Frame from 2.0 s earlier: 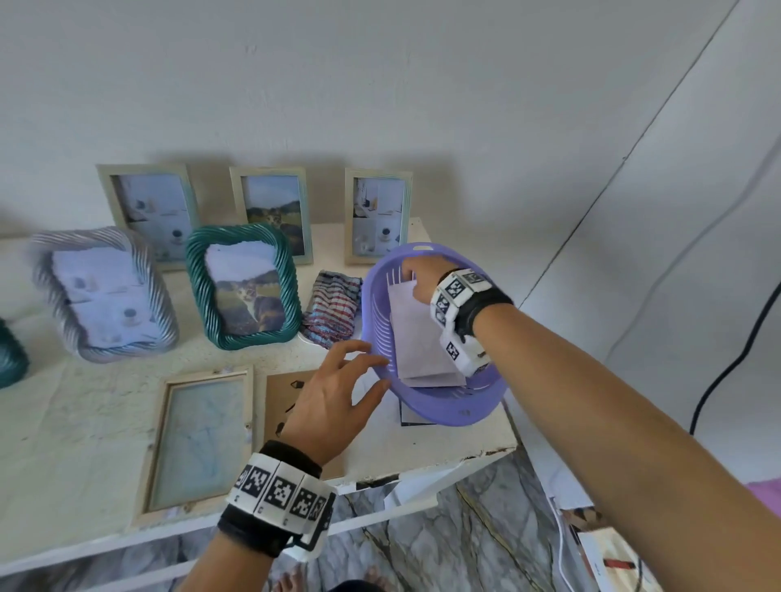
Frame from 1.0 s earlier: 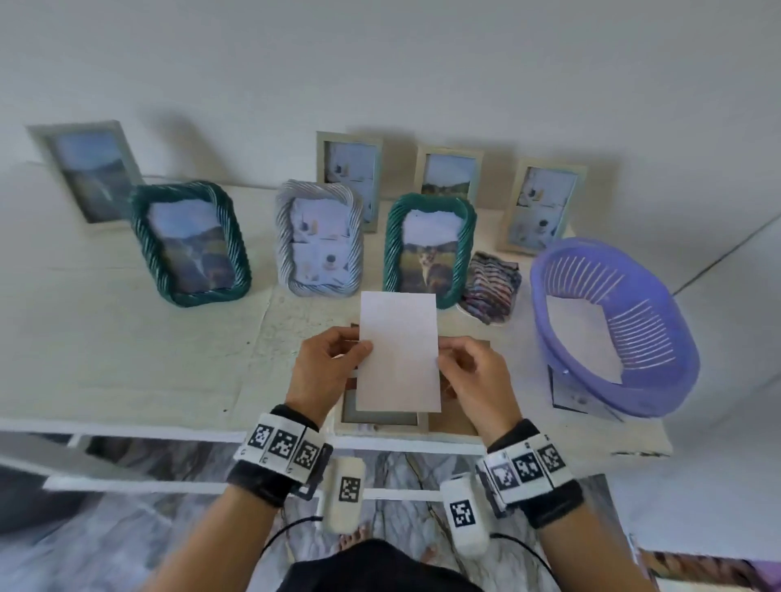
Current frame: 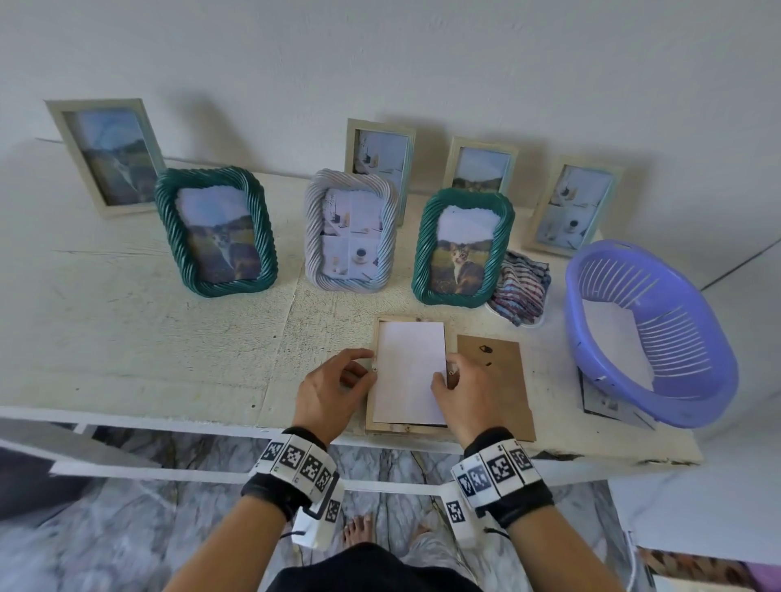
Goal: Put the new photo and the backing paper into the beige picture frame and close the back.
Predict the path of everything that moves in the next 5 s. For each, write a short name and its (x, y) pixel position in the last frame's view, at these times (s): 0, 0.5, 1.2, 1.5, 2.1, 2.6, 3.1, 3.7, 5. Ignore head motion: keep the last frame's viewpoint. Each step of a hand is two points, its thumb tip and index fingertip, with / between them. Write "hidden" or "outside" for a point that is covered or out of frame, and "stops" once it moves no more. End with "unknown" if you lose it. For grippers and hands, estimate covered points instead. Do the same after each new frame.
brown backing board with stand: (497, 385) (487, 382) (425, 375) (408, 374) (408, 375) stops
right hand: (435, 371)/(440, 363) (473, 384)/(495, 367) (419, 377)/(441, 365) (399, 381)/(422, 366) (449, 382)/(446, 374) (440, 377)/(451, 373) (438, 365)/(444, 355) (431, 351)/(423, 317) (383, 437)/(415, 352)

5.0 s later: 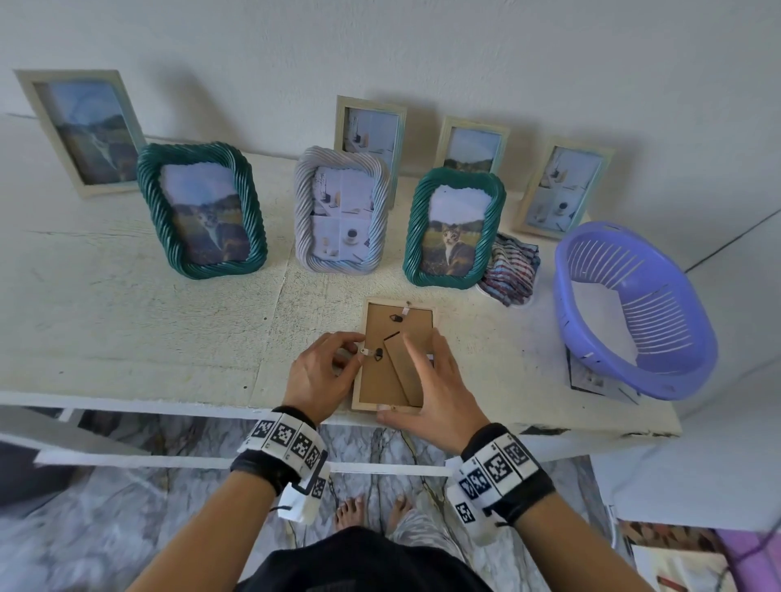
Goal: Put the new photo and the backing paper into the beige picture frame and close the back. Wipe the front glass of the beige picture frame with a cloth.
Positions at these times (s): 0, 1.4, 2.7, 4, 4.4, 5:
cat photo with white back: hidden (473, 355) (386, 344) (404, 332) (404, 321) (408, 327)
beige picture frame: (395, 358) (476, 355) (388, 344) (409, 333) (410, 322) (413, 325)
striped multicolored cloth: (510, 270) (510, 270) (502, 260) (416, 338) (404, 335) (432, 327)
left hand: (364, 355)/(364, 339) (422, 332)/(435, 336) (349, 316)/(350, 286) (374, 307)/(372, 273) (371, 299)/(368, 263) (376, 300)/(372, 264)
right hand: (376, 415)/(407, 332) (497, 342)/(489, 337) (494, 263)/(516, 251) (414, 345)/(408, 313) (413, 346)/(400, 306) (435, 345)/(421, 300)

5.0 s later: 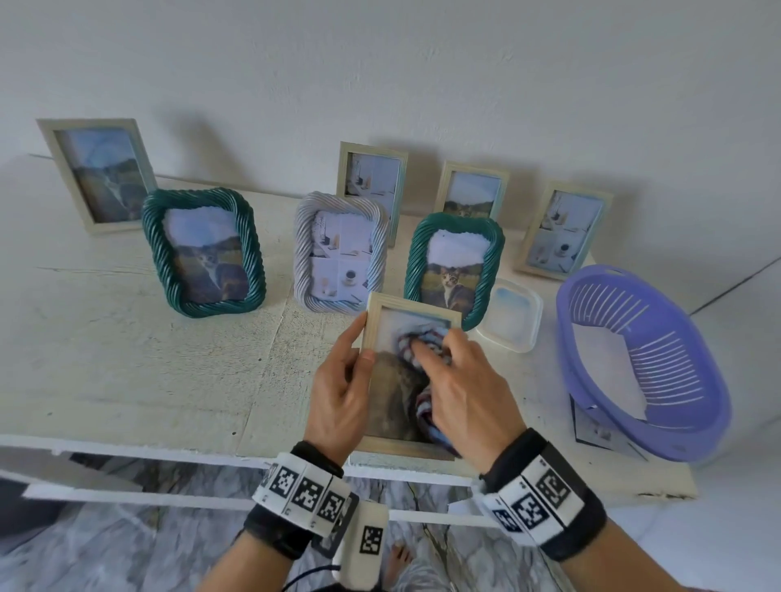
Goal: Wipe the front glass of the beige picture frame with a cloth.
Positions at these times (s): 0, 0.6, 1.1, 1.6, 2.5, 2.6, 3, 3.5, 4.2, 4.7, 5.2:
cat photo with white back: (402, 376) (392, 385) (392, 389) (398, 375) (381, 372) (386, 375) (391, 381) (390, 372) (401, 368) (396, 372) (391, 364)
beige picture frame: (406, 376) (399, 385) (396, 389) (401, 374) (382, 373) (387, 375) (394, 381) (390, 376) (400, 375) (396, 377) (390, 374)
striped multicolored cloth: (427, 376) (407, 391) (414, 388) (427, 370) (413, 430) (433, 416) (432, 414) (404, 435) (396, 434) (407, 437) (390, 419)
left hand: (369, 349)/(367, 311) (361, 353)/(359, 317) (358, 359)/(354, 323) (363, 343)/(361, 303) (342, 345)/(338, 308) (345, 347)/(338, 313) (354, 355)/(353, 320) (351, 346)/(347, 311) (358, 346)/(358, 314) stops
right hand: (430, 396)/(416, 347) (416, 411)/(395, 365) (417, 386)/(392, 348) (445, 390)/(416, 348) (420, 442)/(390, 414) (435, 412)/(410, 387) (430, 414)/(409, 388) (407, 450)/(387, 432) (402, 445)/(377, 429) (409, 436)/(394, 437) (398, 425)/(374, 416)

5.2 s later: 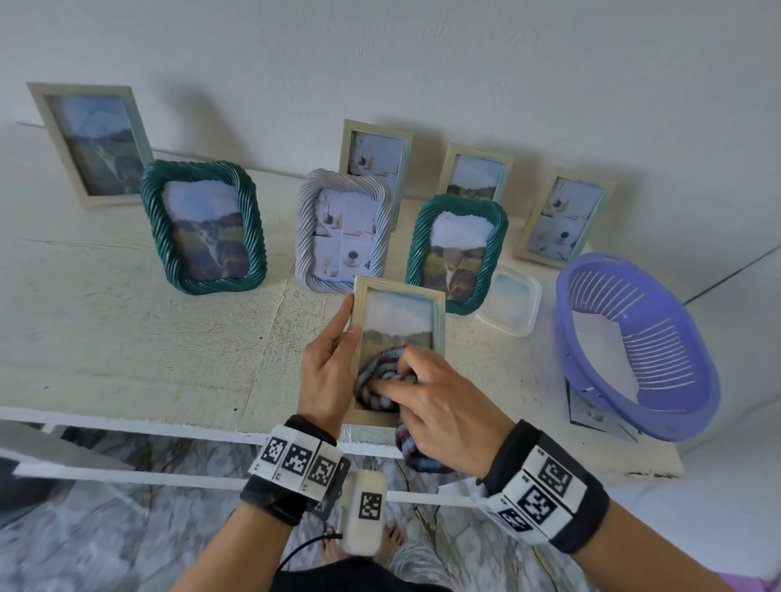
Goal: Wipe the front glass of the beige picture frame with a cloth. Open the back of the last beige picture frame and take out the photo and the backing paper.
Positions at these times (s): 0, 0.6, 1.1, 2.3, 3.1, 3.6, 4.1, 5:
cat photo with white back: (395, 342) (385, 353) (381, 338) (358, 333) (396, 333) (409, 318) (422, 302) outside
beige picture frame: (394, 352) (389, 354) (382, 338) (359, 336) (400, 334) (393, 314) (423, 303) (201, 2)
striped multicolored cloth: (395, 394) (418, 360) (411, 424) (507, 288) (507, 298) stops
left hand: (358, 326)/(358, 295) (346, 329)/(343, 292) (338, 317)/(336, 284) (317, 309)/(313, 277) (390, 316)/(389, 308) (403, 301)/(406, 302) (332, 251)/(369, 268) outside
right hand: (402, 401)/(377, 392) (418, 323)/(417, 318) (409, 400)/(397, 395) (505, 287)/(506, 290) (442, 335)/(417, 321) (437, 336)/(436, 329) (483, 280)/(444, 285) outside

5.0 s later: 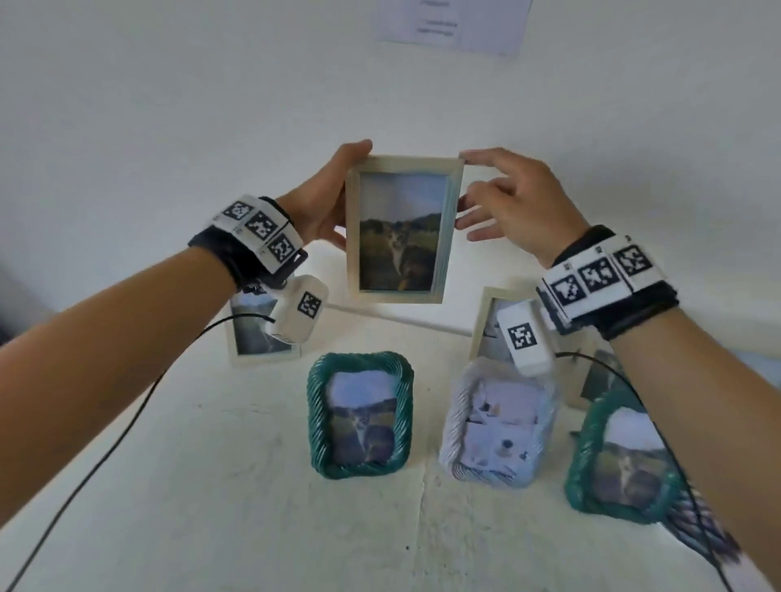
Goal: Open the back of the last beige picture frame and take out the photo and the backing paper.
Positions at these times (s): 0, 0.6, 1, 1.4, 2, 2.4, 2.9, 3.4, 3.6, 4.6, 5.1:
cat photo with white back: (400, 232) (387, 312) (393, 319) stops
beige picture frame: (402, 231) (387, 310) (394, 319) stops
beige picture frame with marked glass: (261, 320) (261, 320) (261, 320) (261, 320) (260, 290) (359, 290) (531, 550) outside outside outside outside
left hand: (368, 147)/(392, 198) (374, 257)/(384, 288) (375, 258)/(378, 287) (268, 233)/(270, 219) (222, 265)/(216, 236) (295, 261)/(304, 210) (464, 497)/(475, 451) outside/(547, 527) outside/(555, 537) outside/(506, 589) outside
right hand: (472, 188)/(457, 163) (424, 279)/(424, 278) (432, 281)/(437, 282) (326, 240)/(330, 232) (298, 252)/(300, 258) (423, 251)/(406, 217) (589, 527)/(591, 464) (670, 591)/(602, 546) (659, 582)/(596, 558) outside outside/(605, 591)

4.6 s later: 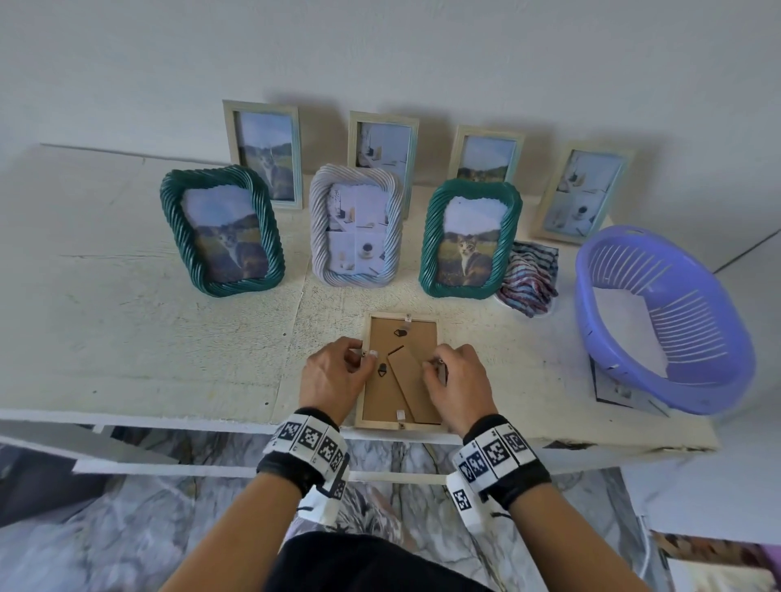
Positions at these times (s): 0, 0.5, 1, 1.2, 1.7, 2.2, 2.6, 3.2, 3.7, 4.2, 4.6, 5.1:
right hand: (425, 362)/(428, 361) (437, 370)/(438, 338) (399, 322)/(422, 320) (407, 322)/(423, 325) (408, 325)/(413, 313) (397, 435)/(418, 438) (402, 432)/(403, 435) (397, 430)/(411, 425) (400, 412)/(396, 415) (410, 441)/(416, 431) (391, 429)/(414, 412) (400, 379)/(409, 371)

